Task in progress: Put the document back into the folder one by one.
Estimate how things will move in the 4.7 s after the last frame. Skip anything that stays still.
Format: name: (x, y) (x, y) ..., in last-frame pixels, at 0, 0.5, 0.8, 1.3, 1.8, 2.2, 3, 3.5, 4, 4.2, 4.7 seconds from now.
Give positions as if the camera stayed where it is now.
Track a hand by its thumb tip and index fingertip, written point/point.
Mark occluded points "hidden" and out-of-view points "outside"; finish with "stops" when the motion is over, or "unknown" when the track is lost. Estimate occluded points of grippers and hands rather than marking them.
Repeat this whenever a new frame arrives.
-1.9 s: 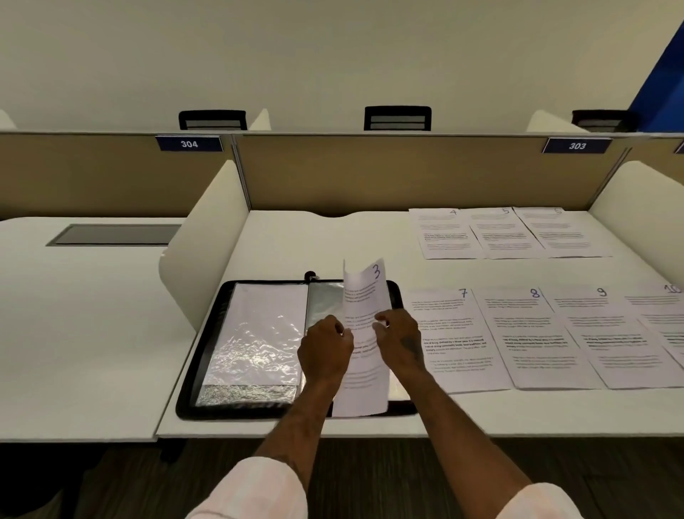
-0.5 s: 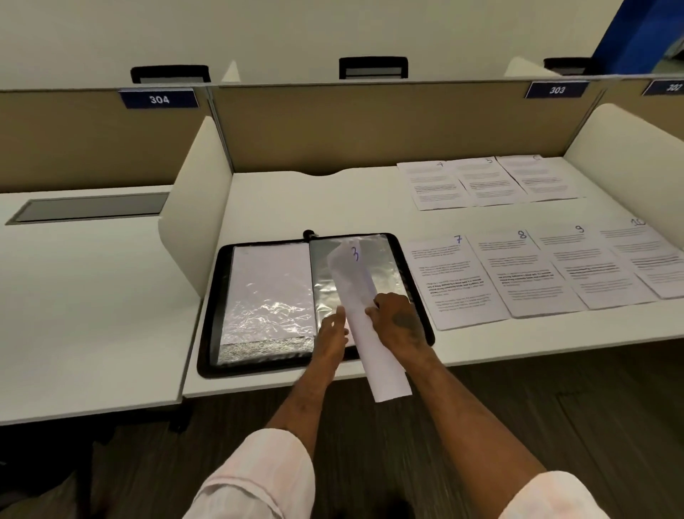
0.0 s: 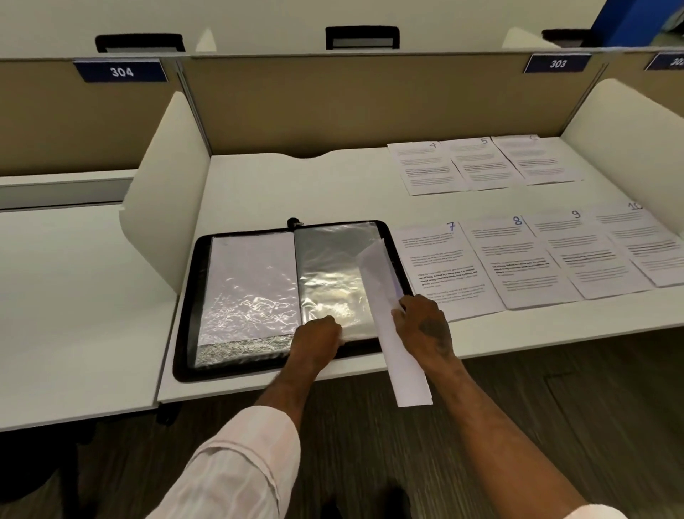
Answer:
printed sheet numbered 3: (393, 321) (391, 307) (390, 309) (401, 319) (361, 346) (385, 355) (361, 376) (357, 357) (356, 348) (354, 337) (348, 318)
left hand: (338, 338)/(332, 336) (340, 326)/(332, 330) (330, 328)/(333, 331) (327, 335)/(335, 331) (332, 318)/(330, 321) (334, 316)/(333, 326) (339, 320)/(333, 320) (351, 334)/(348, 331) (330, 334)/(329, 334) (331, 345)/(329, 345) (332, 334)/(329, 337)
right hand: (396, 304)/(402, 306) (399, 291)/(405, 295) (401, 294)/(406, 297) (411, 304)/(417, 302) (375, 360)/(362, 329) (411, 419)/(400, 385) (358, 341)/(358, 327) (382, 326)/(391, 329) (391, 395)/(393, 384) (388, 375)/(390, 367) (384, 363)/(389, 360)

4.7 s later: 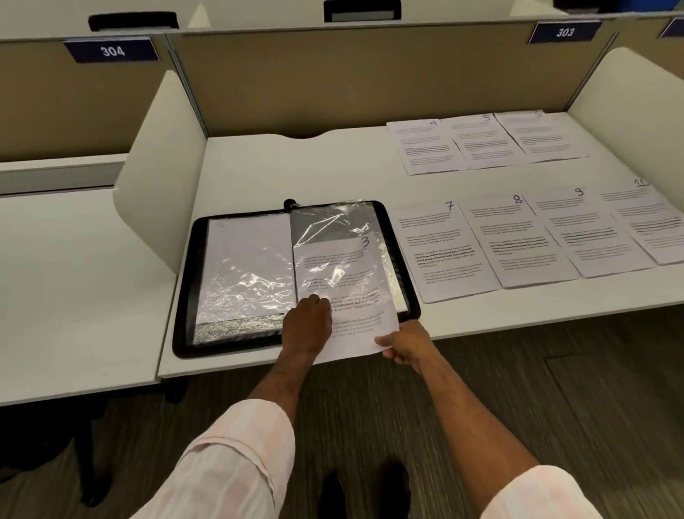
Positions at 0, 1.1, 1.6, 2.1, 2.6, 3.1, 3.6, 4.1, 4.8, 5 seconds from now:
printed sheet numbered 3: (344, 297) (338, 259) (333, 244) (318, 228) (254, 259) (242, 265) stops
clear plastic sleeve: (342, 262) (338, 262) (334, 253) (319, 235) (257, 265) (241, 271) stops
left hand: (326, 312)/(323, 315) (339, 319)/(333, 310) (332, 307)/(327, 299) (339, 301)/(323, 253) (209, 305)/(210, 284) (242, 334)/(221, 310) (278, 247)/(254, 218) (399, 168)/(367, 147) (445, 134)/(418, 126) (443, 136)/(418, 132)
right hand: (377, 340)/(383, 337) (373, 286)/(387, 277) (374, 294)/(388, 265) (333, 272)/(338, 229) (269, 306)/(277, 265) (265, 339)/(284, 304) (315, 249)/(336, 217) (424, 185)/(434, 186) (464, 140)/(461, 137) (451, 142)/(450, 143)

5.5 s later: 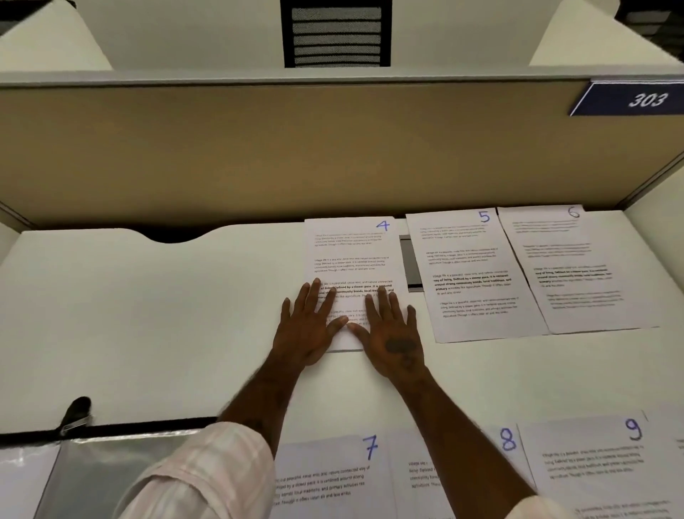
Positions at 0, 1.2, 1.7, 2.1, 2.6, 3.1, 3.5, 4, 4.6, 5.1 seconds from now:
printed sheet numbered 4: (355, 280) (360, 314) (322, 417) outside outside outside outside outside outside outside
clear plastic sleeve: (96, 471) (96, 471) (96, 471) (96, 471) (96, 471) (96, 471) (96, 471) (96, 471) outside (165, 512)
left hand: (344, 315)/(330, 285) (330, 314)/(320, 306) (253, 416)/(246, 429) outside outside outside outside outside outside outside
right hand: (353, 319)/(370, 307) (396, 301)/(401, 306) (380, 422)/(387, 437) outside outside outside outside outside outside outside

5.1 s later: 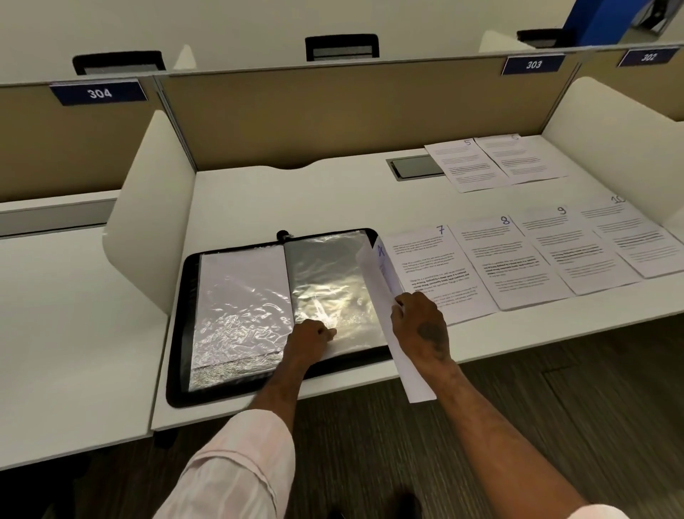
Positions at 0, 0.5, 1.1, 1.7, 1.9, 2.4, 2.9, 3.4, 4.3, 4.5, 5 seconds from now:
printed sheet numbered 4: (392, 319) (355, 361) (373, 367) (368, 349) (361, 339) (355, 383) (353, 360) (348, 345) (334, 300) (337, 297) (336, 285)
left hand: (334, 330)/(326, 342) (331, 334)/(328, 338) (322, 336)/(332, 334) (323, 330)/(324, 337) (324, 345)/(324, 348) (340, 337)/(335, 342) (330, 343)/(328, 339) (332, 343)/(328, 347) (335, 352)/(330, 350) (335, 351)/(331, 348) (347, 350)/(344, 333)
right hand: (395, 302)/(399, 299) (357, 366)/(357, 352) (399, 423)/(394, 396) (382, 378)/(378, 364) (358, 373)/(356, 360) (378, 346)/(374, 344) (373, 348)/(396, 331) (381, 377)/(384, 365) (367, 334)/(375, 324) (369, 325)/(378, 317) (363, 320)/(377, 312)

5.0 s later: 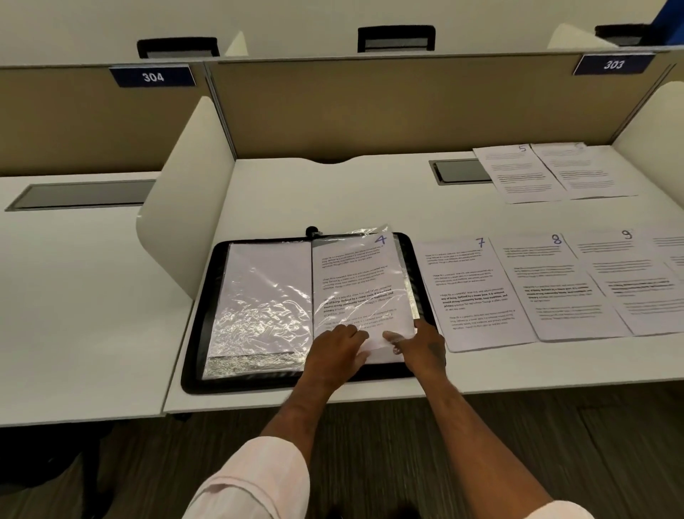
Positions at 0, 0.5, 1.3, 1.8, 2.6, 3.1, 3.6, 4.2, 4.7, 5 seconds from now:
printed sheet numbered 4: (360, 289) (359, 280) (281, 282) (258, 287) stops
clear plastic sleeve: (361, 291) (359, 288) (284, 288) (277, 302) (248, 291) stops
left hand: (364, 361)/(363, 344) (364, 346)/(366, 335) (233, 338)/(236, 308) (207, 368)/(209, 368) (333, 295)/(306, 253) (531, 242)/(497, 198) (575, 195)/(542, 162) (578, 150)/(540, 137) (556, 152)/(521, 147) (542, 158)/(506, 155)
right hand: (384, 333)/(400, 326) (393, 346)/(404, 330) (290, 323)/(291, 317) (303, 374)/(322, 337) (382, 294)/(400, 285) (585, 251)/(584, 246) (627, 201)/(621, 189) (621, 155)/(613, 150) (577, 151)/(571, 155) (557, 156)/(545, 157)

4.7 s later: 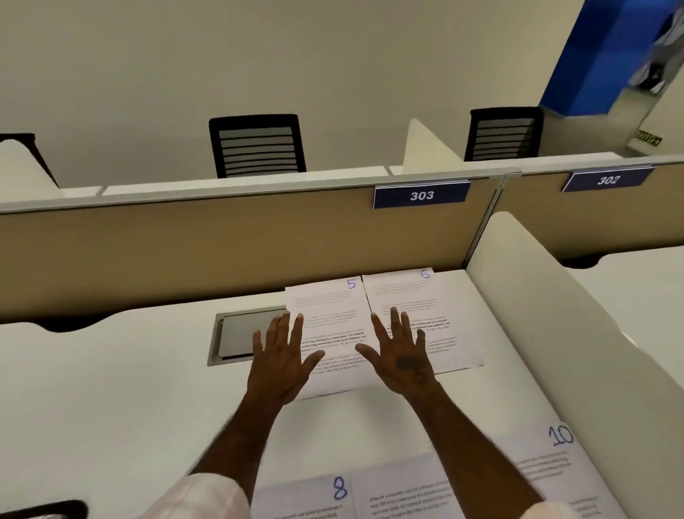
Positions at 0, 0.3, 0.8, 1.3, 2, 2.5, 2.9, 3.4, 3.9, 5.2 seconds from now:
printed sheet numbered 5: (333, 335) (333, 335) (323, 340) (322, 341) (329, 352) (300, 397) (222, 481) outside outside outside
left hand: (321, 348)/(297, 322) (322, 341)/(300, 317) (312, 351)/(292, 331) (311, 342)/(274, 335) (310, 341)/(298, 345) (252, 391)/(250, 406) (150, 480)/(134, 514) outside outside outside
right hand: (357, 342)/(375, 324) (346, 335)/(358, 313) (328, 353)/(343, 348) (335, 339)/(357, 323) (360, 331)/(365, 336) (344, 380)/(352, 382) (281, 461)/(287, 470) outside outside outside

